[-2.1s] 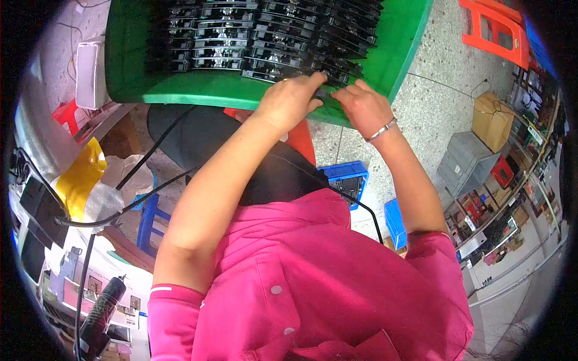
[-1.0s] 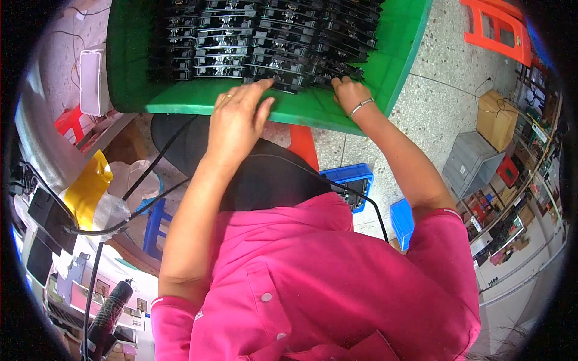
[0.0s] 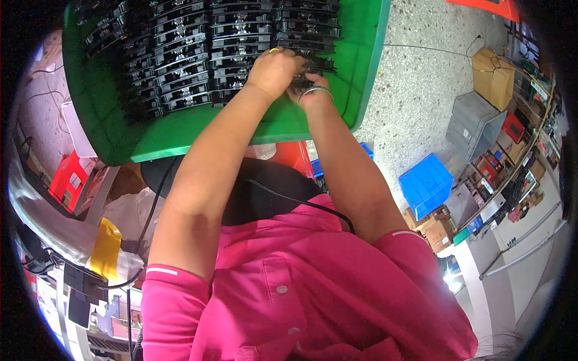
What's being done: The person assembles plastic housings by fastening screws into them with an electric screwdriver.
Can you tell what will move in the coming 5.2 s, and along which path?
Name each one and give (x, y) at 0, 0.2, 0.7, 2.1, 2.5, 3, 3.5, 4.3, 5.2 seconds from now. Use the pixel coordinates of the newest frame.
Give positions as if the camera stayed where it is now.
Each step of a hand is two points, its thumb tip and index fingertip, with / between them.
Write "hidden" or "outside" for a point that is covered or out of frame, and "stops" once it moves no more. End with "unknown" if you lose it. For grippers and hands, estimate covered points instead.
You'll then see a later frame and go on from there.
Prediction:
black plastic housing plate: hidden hidden hidden (253, 314) (253, 314) (253, 314) (249, 301) (241, 331) (206, 288)
left hand: (298, 71)/(300, 62) (296, 71)/(301, 61) (293, 63)/(299, 61) (252, 290)/(237, 293) (268, 321)/(265, 330) (267, 318)/(265, 324) (244, 306)/(234, 310) (238, 336)/(228, 338) (198, 298)/(186, 300)
right hand: (307, 73)/(299, 67) (308, 71)/(306, 66) (310, 69)/(301, 60) (254, 268)/(238, 278) (248, 291)/(242, 294) (249, 308)/(250, 309) (228, 299)/(227, 299) (151, 323)/(129, 327) (150, 338)/(125, 329)

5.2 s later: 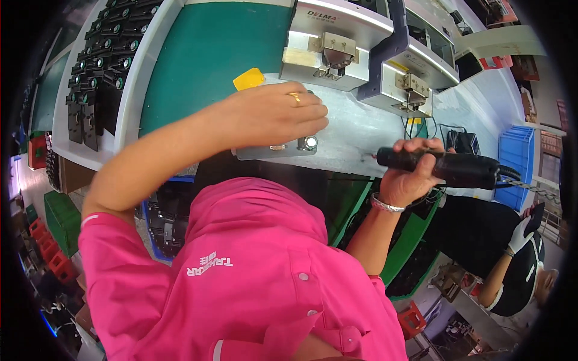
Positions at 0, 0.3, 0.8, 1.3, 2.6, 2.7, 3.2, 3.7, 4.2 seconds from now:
black electric screwdriver: (440, 165) (454, 141) (460, 79) (445, 65) (421, 123) (417, 128) (400, 119) (393, 120) (394, 126)
black plastic housing plate: (275, 140) (279, 125) (285, 118) (286, 121) (281, 116) stops
left hand: (292, 133)/(311, 123) (270, 166)/(272, 105) (272, 153)/(279, 101) (274, 155)/(281, 109) (280, 157)/(286, 132) (290, 161)/(299, 144) unknown
right hand: (429, 162)/(443, 143) (457, 164)/(462, 117) (454, 66)/(470, 37) (413, 20)/(450, 9) (397, 108)/(434, 54) (390, 112)/(428, 61) (360, 105)/(394, 62) (350, 105)/(394, 60) (363, 110)/(416, 67)

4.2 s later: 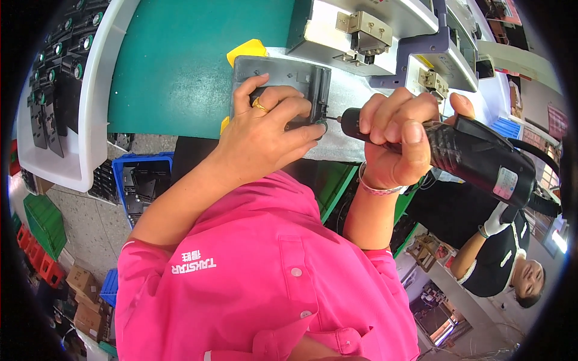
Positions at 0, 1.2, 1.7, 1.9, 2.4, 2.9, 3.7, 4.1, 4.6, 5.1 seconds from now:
black electric screwdriver: (440, 147) (459, 188) (456, 183) (447, 167) (437, 151) (434, 149) (490, 113) (492, 85) (487, 90) (443, 170)
left hand: (305, 143)/(318, 133) (321, 137)/(329, 122) (323, 143)/(328, 126) (310, 142)/(314, 123) (308, 142)/(318, 132) (305, 140)/(316, 131) (310, 143)/(317, 133) (310, 142)/(318, 132) (302, 134)/(310, 126) (298, 135)/(318, 127)
right hand: (413, 124)/(464, 83) (448, 180)/(511, 153) (436, 171)/(498, 124) (424, 144)/(472, 100) (400, 127)/(452, 85) (374, 116)/(425, 93) (480, 68)/(510, 64) (453, 33)/(498, 23) (452, 56)/(478, 23) (404, 153)/(454, 110)

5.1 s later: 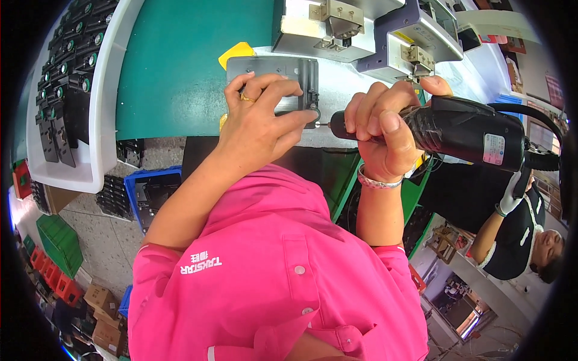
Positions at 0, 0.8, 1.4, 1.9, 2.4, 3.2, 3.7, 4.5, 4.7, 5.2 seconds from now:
black electric screwdriver: (431, 129) (419, 147) (502, 133) (497, 120) (479, 132) (402, 117) (389, 130) (499, 131) (494, 120) (495, 87)
black plastic housing plate: (273, 92) (274, 90) (287, 92) (290, 91) (285, 93) (281, 93) (282, 87) (304, 94) stops
left hand: (293, 127)/(311, 117) (295, 133)/(310, 121) (304, 135)/(313, 126) (302, 135)/(314, 124) (280, 132)/(283, 115) (277, 130)/(279, 121) (276, 131)/(280, 119) (293, 133)/(297, 124) (291, 132)/(297, 123) (289, 136)/(294, 123)
right hand: (387, 118)/(429, 68) (347, 120)/(395, 95) (495, 102)/(517, 102) (484, 88)/(508, 88) (479, 117)/(509, 95) (330, 103)/(375, 55) (295, 110)/(325, 86) (490, 98)/(511, 97) (483, 89)/(504, 88) (462, 60)/(480, 48)

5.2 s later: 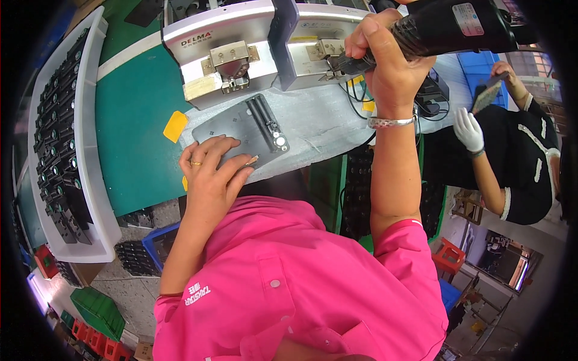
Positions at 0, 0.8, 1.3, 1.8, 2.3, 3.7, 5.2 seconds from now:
black electric screwdriver: (423, 34) (311, 137) (290, 146) (293, 168) (391, 124) (381, 109) (373, 111)
black plastic housing plate: (241, 134) (236, 137) (235, 137) (234, 136) (233, 148) (132, 70) (132, 70)
left hand: (247, 173)/(245, 160) (250, 172)/(242, 158) (251, 174)/(243, 160) (247, 174)/(237, 147) (239, 183)/(220, 134) (87, 182)/(53, 191) (86, 209)/(74, 214)
right hand: (368, 27)/(385, 0) (261, 139)/(286, 78) (245, 152)/(265, 87) (230, 160)/(241, 134) (363, 107)/(393, 73) (349, 99)/(365, 75) (344, 97)/(364, 68)

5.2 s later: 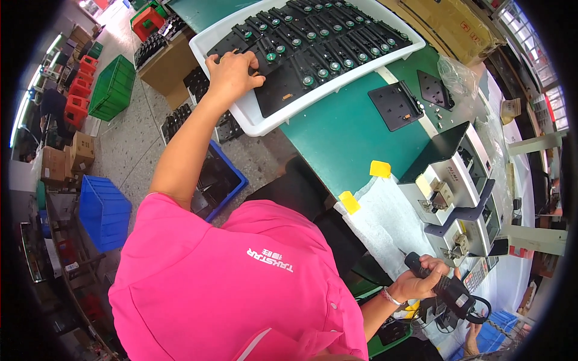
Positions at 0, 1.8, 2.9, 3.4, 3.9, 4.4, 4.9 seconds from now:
black plastic housing plate: (246, 79) (268, 58) (379, 204) (371, 204) stops
small copper spring: hidden hidden (263, 78) (268, 69) (254, 63) (354, 158) (261, 68)
left hand: (262, 83)/(252, 68) (281, 67)/(287, 23) (359, 230)/(390, 208) (258, 87)/(258, 78) (248, 73)/(246, 67) (341, 156)/(348, 151) (258, 68)/(258, 61)

